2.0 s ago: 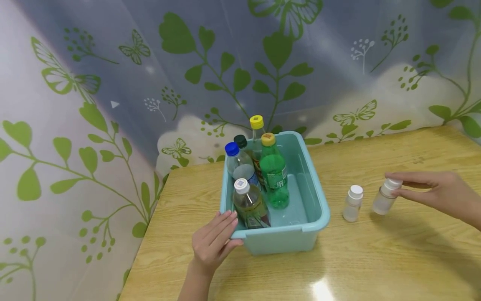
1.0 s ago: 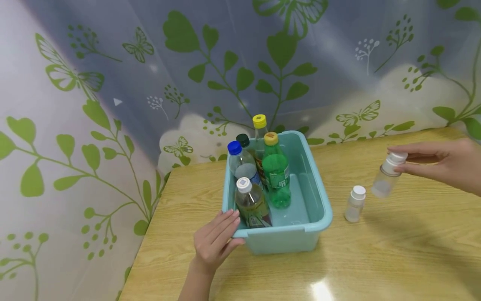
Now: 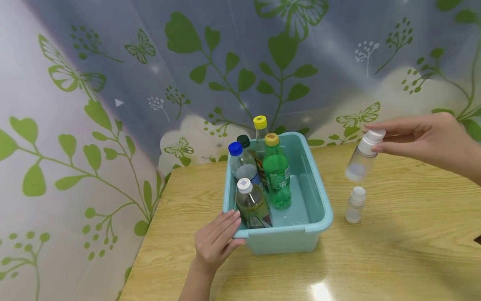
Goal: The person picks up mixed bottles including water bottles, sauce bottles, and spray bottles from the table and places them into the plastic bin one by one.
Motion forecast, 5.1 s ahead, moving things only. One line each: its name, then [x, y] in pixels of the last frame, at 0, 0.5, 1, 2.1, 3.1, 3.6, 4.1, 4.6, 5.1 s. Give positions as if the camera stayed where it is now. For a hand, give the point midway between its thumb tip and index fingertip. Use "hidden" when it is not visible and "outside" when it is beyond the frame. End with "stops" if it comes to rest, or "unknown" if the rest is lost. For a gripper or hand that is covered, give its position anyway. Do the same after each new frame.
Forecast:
small clear bottle with white cap: [364, 156] [353, 148] [324, 151] [282, 176] [282, 199] [281, 209] [280, 209] [276, 208] [276, 206]
right hand: [368, 141] [356, 133] [322, 135] [277, 165] [277, 189] [277, 198] [275, 198] [272, 197] [269, 193]

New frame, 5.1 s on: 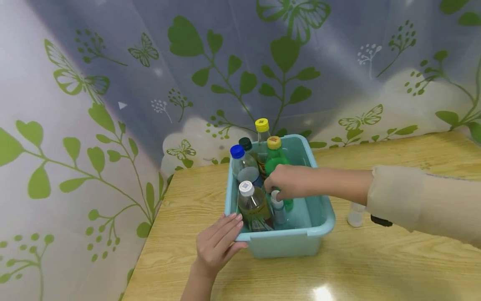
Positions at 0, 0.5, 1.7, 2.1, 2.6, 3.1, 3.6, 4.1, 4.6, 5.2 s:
right hand: [271, 196] [274, 196] [307, 209] [325, 199] [350, 191] [354, 186] [351, 188] [347, 192] [348, 195] [351, 196]

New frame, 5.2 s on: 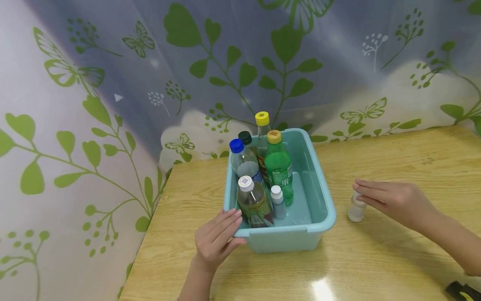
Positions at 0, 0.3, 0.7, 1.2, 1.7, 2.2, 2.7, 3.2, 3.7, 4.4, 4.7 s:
small frosted bottle with white cap: [357, 206] [357, 206] [357, 206] [359, 201] [364, 189] [364, 178] [359, 175] [352, 165] [339, 158] [309, 172] [301, 183]
right hand: [352, 193] [354, 193] [353, 193] [355, 188] [362, 175] [361, 166] [356, 160] [350, 150] [335, 141] [297, 155] [285, 168]

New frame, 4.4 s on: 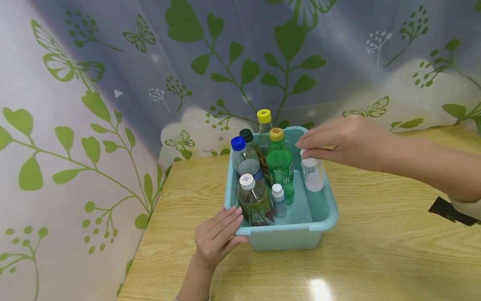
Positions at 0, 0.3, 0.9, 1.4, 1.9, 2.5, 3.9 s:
small frosted bottle with white cap: [312, 171] [303, 182] [287, 195] [285, 207] [283, 212] stops
right hand: [300, 154] [287, 167] [275, 187] [279, 198] [279, 202] [277, 202] unknown

